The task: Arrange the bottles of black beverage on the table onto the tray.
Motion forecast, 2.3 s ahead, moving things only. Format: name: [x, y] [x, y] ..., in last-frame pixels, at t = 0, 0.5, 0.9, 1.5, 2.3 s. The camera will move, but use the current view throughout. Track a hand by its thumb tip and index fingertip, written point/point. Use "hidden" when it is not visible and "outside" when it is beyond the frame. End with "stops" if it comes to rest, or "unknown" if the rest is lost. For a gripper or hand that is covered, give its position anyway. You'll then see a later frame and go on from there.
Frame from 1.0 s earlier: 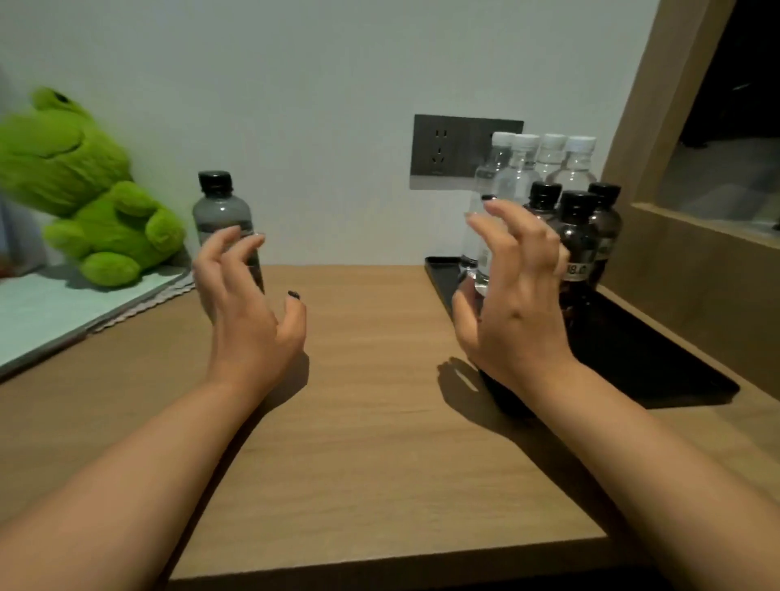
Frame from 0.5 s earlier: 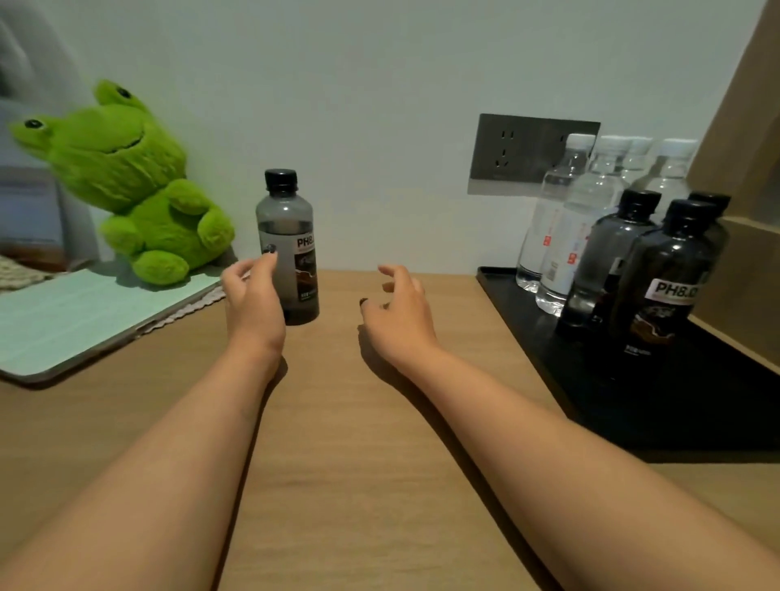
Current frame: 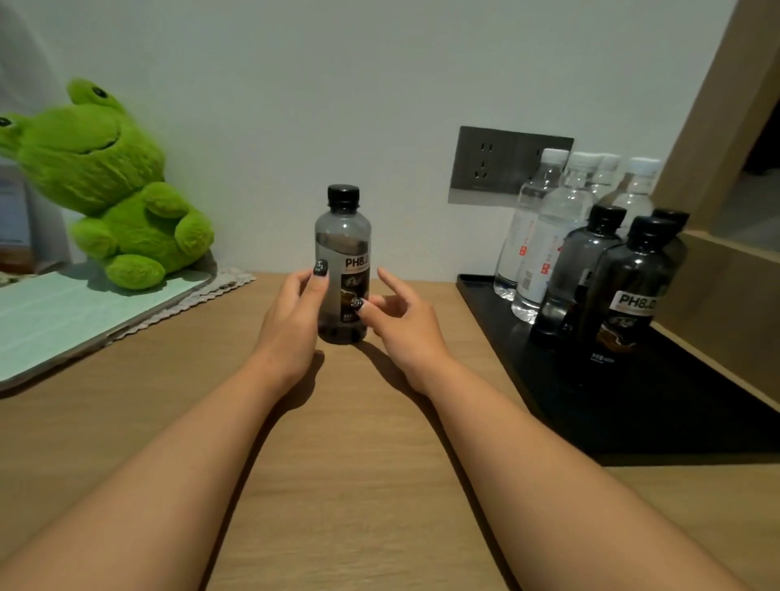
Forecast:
black beverage bottle with black cap: [342, 266] [383, 288] [426, 306] [600, 341] [769, 318]
left hand: [324, 268]/[330, 268] [333, 277]/[349, 277] [361, 289]/[371, 289] [539, 337]/[532, 347] [633, 362]/[571, 288]
right hand: [363, 305]/[380, 266] [374, 328]/[392, 284] [403, 328]/[414, 305] [578, 368]/[584, 331] [716, 336]/[755, 308]

